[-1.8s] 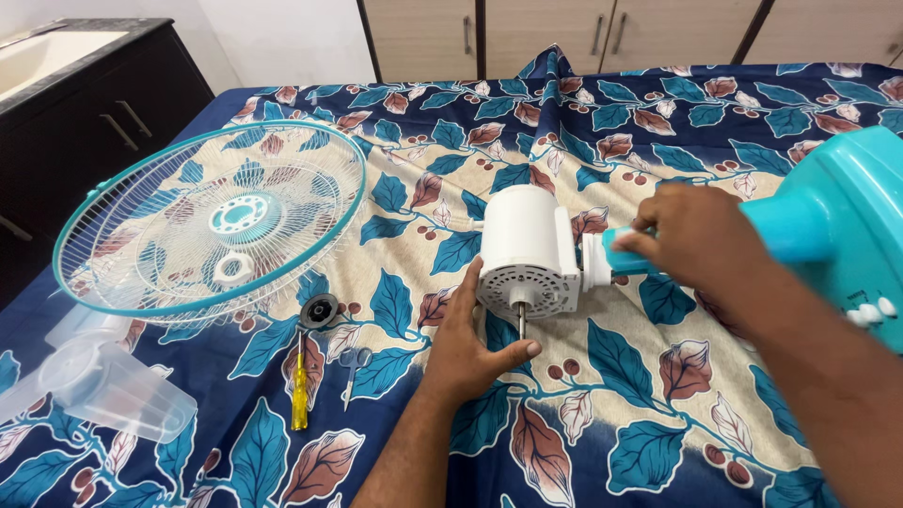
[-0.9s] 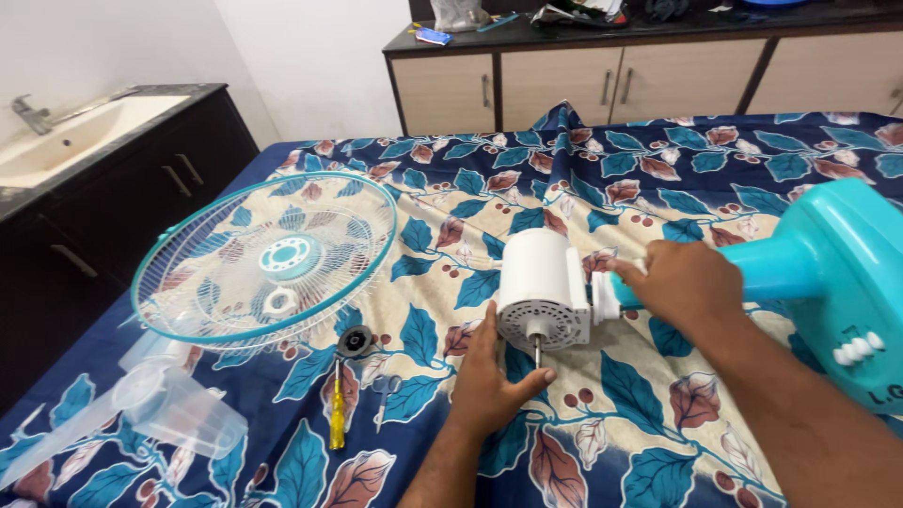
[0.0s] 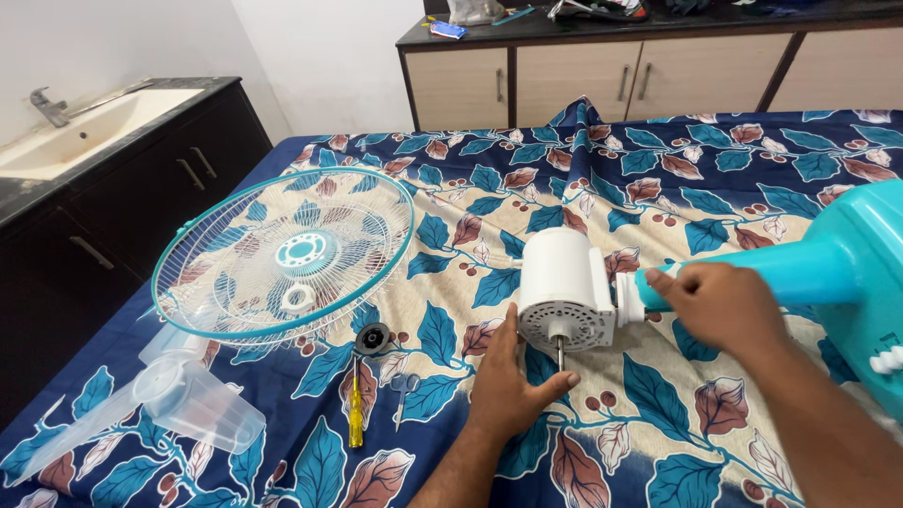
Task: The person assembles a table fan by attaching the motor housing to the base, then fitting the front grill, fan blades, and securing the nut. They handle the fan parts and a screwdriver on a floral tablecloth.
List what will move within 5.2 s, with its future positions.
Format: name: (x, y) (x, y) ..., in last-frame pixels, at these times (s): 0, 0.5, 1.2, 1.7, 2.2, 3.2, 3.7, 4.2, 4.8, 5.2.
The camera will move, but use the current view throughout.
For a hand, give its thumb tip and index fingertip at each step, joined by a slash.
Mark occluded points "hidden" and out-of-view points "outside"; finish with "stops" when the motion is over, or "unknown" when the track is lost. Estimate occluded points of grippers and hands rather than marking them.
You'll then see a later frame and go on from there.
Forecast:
right hand: (649, 279)/(688, 313) (647, 277)/(668, 243) (653, 311)/(689, 293) (645, 324)/(653, 312) (661, 330)/(692, 270) (648, 318)/(688, 321) (655, 325)/(698, 342) (641, 321)/(677, 346) (669, 295)/(690, 270) (659, 291)/(688, 268)

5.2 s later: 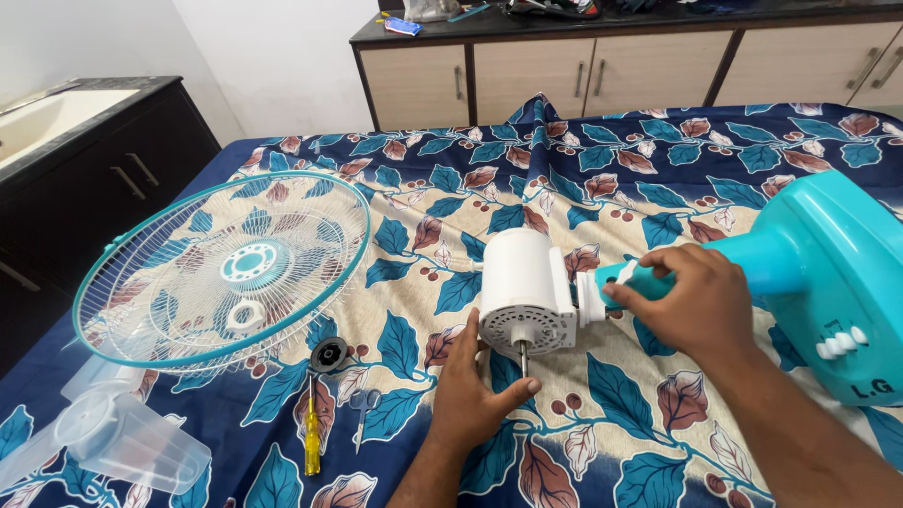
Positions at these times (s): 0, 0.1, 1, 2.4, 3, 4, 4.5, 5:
white wing screw: (626, 271) (620, 273) (603, 276) (630, 261) (627, 271) (623, 274) (621, 275) (652, 250)
right hand: (622, 291)/(649, 267) (632, 279)/(623, 264) (601, 296)/(601, 280) (645, 289)/(626, 289) (627, 283)/(624, 263) (644, 279)/(614, 282) (621, 279)/(616, 266) (654, 252)/(652, 243)

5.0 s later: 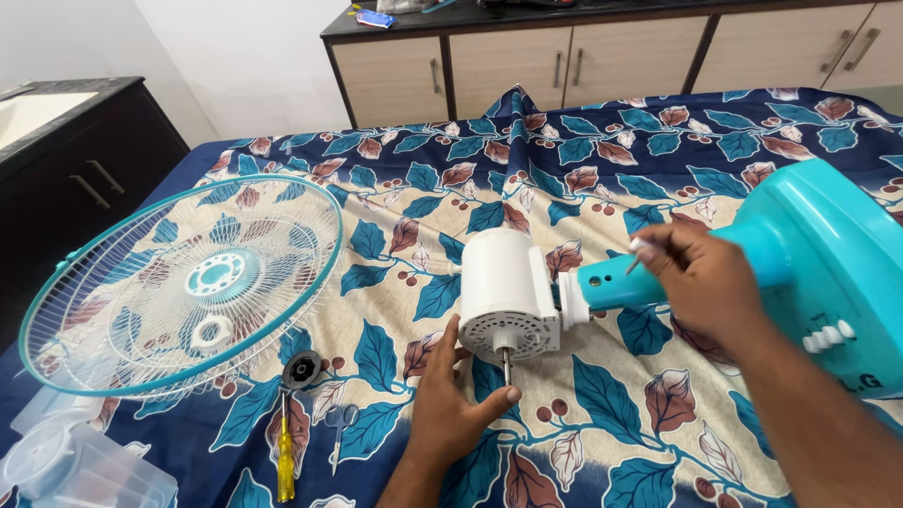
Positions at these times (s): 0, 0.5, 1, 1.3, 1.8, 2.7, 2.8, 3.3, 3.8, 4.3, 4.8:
teal fan base with white motor housing: (734, 244) (734, 244) (734, 244) (734, 244) (725, 273) (762, 281) (762, 290) (716, 272) (721, 278) (730, 284) (717, 277)
white wing screw: (638, 248) (528, 404) (413, 428) (506, 438) (621, 360) hidden hidden hidden hidden hidden (656, 321)
left hand: (519, 392)/(452, 321) (554, 438)/(533, 385) (401, 430)/(410, 409) (494, 444)/(484, 424) (472, 322)/(486, 328) (425, 329)/(483, 309) (431, 343)/(478, 319) (433, 360)/(476, 326) (420, 360)/(466, 323) (425, 368)/(466, 325) (416, 356)/(466, 322)
right hand: (639, 251)/(638, 241) (534, 391)/(545, 397) (504, 492)/(507, 470) (505, 445)/(500, 447) (616, 323)/(600, 337) (584, 314)/(561, 332) (604, 318)/(580, 335) (662, 272)/(638, 304) (666, 277)/(635, 305) (675, 288)/(640, 316) (638, 329)/(637, 313)

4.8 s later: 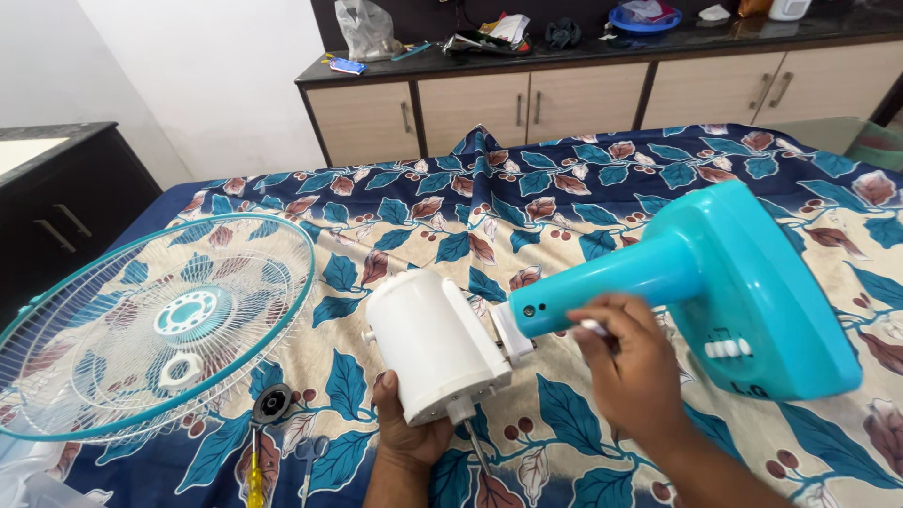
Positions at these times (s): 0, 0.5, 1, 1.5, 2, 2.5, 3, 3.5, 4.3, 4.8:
teal fan base with white motor housing: (621, 279) (646, 267) (651, 274) (626, 290) (658, 292) (652, 291) (645, 289) (656, 288) (653, 294) (648, 295)
white wing screw: (593, 326) (544, 281) (538, 286) (531, 313) (551, 316) (553, 297) (548, 327) (555, 330) (551, 327) (541, 329)
right hand: (577, 334)/(577, 320) (527, 304)/(533, 275) (543, 301)/(535, 281) (523, 336)/(519, 302) (545, 285)/(569, 316) (542, 309)/(569, 327) (539, 338)/(545, 304) (550, 333)/(581, 321) (551, 306)/(569, 337) (535, 325)/(569, 333)

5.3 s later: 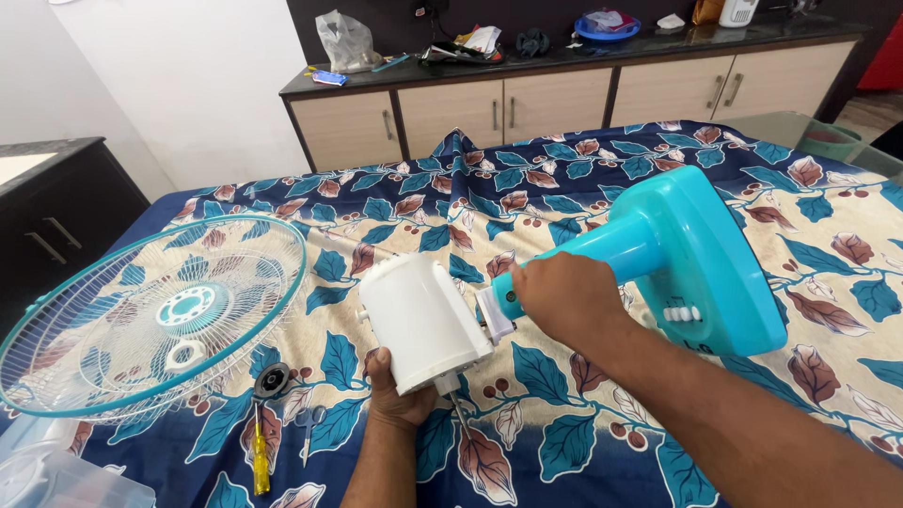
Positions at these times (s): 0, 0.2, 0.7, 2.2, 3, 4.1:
teal fan base with white motor housing: (601, 251) (594, 251) (590, 248) (588, 245) (584, 241) (580, 251)
right hand: (510, 274)/(543, 293) (526, 256)/(540, 302) (516, 263)/(533, 294) (528, 261)/(533, 296) (523, 268)/(552, 282) (535, 273)/(535, 310)

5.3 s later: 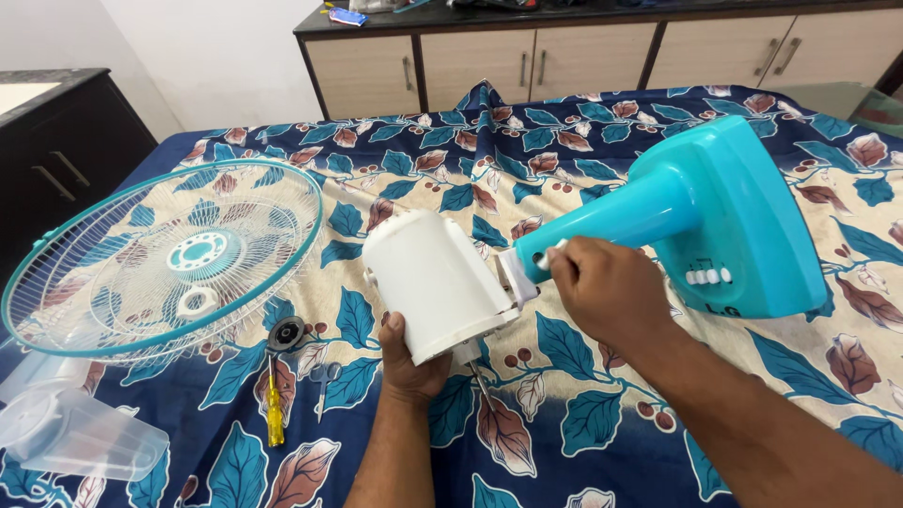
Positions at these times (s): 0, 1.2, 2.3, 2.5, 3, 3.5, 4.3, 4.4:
right hand: (549, 260)/(575, 269) (578, 246)/(562, 287) (567, 253)/(557, 281) (566, 261)/(567, 276) (557, 255)/(554, 288) (553, 268)/(581, 273) (547, 323)/(578, 350) (544, 328)/(570, 354)

